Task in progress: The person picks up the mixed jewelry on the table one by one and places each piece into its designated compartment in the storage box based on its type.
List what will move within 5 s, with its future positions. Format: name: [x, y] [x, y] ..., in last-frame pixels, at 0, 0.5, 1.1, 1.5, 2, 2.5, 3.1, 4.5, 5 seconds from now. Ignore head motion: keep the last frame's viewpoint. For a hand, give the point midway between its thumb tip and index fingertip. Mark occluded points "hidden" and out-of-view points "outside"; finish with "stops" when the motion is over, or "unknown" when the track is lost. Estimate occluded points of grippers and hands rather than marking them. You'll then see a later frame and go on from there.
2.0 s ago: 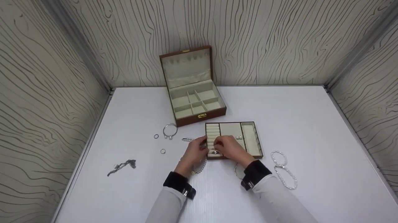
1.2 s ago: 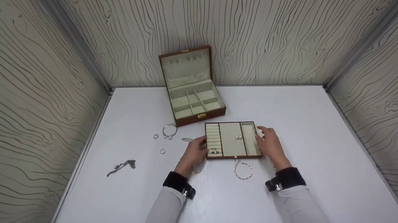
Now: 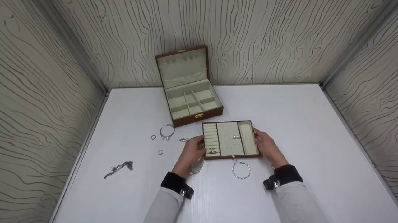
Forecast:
small gold ring: [160, 152] [160, 152] [160, 152] [160, 151] [166, 148] [172, 144] [202, 141] [211, 144] [211, 144]
left hand: [210, 147] [175, 143] [165, 155] [167, 158] [166, 157] [177, 149] [207, 147] [216, 149] [217, 150]

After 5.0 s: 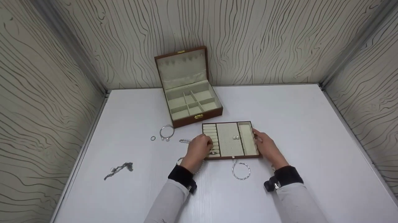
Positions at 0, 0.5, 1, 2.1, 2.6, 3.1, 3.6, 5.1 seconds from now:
small dark silver ring: [153, 138] [153, 138] [153, 138] [153, 138] [154, 138] hidden hidden [209, 141]
left hand: [217, 151] [216, 151] [215, 150] [159, 146] [160, 144] [158, 145] [166, 150] [213, 145]

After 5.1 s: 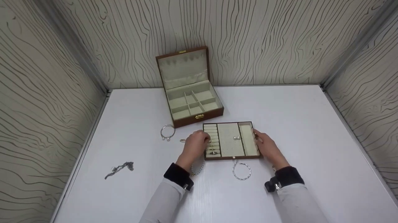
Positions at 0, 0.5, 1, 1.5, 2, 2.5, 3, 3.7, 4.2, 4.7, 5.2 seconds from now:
brown jewelry tray with cream lining: [231, 141] [231, 141] [231, 141] [231, 141] [231, 141] [231, 141] [231, 141] [231, 140] [235, 138] [246, 132] [252, 130]
small gold ring: [211, 146] [211, 146] [211, 146] [211, 146] [211, 146] [211, 146] [211, 146] [211, 146] [215, 143] [227, 136] [233, 134]
small dark silver ring: [210, 141] [211, 141] hidden hidden hidden hidden [211, 143] [211, 143] [215, 140] [227, 133] [233, 130]
left hand: [214, 145] [216, 146] [214, 147] [216, 147] [217, 146] [216, 147] [213, 144] [209, 159] [216, 155] [228, 154] [233, 150]

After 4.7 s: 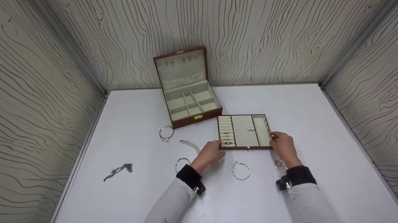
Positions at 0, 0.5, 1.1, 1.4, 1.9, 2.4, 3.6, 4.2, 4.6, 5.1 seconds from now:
brown jewelry box with hinged lid: [189, 94] [189, 94] [189, 94] [189, 94] [189, 94] [189, 97] [194, 107] [196, 112] stops
left hand: [227, 154] [232, 150] [211, 132] [198, 123] [196, 125] [197, 129] [192, 138] [193, 146] [192, 147] [181, 143]
right hand: [276, 143] [281, 141] [272, 133] [255, 130] [234, 128] [226, 123] [225, 138] [227, 141] [228, 133] [228, 134]

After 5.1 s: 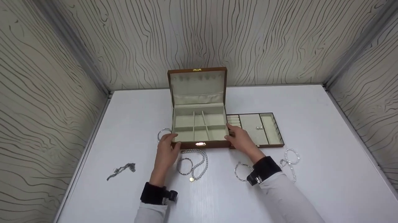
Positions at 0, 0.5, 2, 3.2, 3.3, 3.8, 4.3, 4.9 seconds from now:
pearl necklace with gold pendant: [199, 163] [199, 163] [203, 160] [187, 124] [186, 120] [184, 111] [187, 117] [189, 120]
left hand: [184, 143] [185, 143] [206, 164] [186, 112] [185, 108] [186, 103] [187, 115] [187, 126]

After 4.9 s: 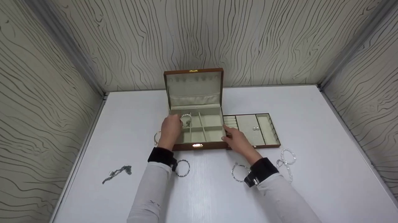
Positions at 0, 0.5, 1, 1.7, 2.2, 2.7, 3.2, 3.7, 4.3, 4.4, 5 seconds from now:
silver bangle with bells: [157, 138] [157, 138] [157, 138] [157, 138] [157, 138] [162, 136] [160, 135] [161, 122] [178, 123] [180, 125] [183, 130]
left hand: [184, 127] [182, 128] [186, 132] [172, 119] [166, 137] [169, 139] [166, 137] [169, 125] [185, 125] [188, 128] [191, 135]

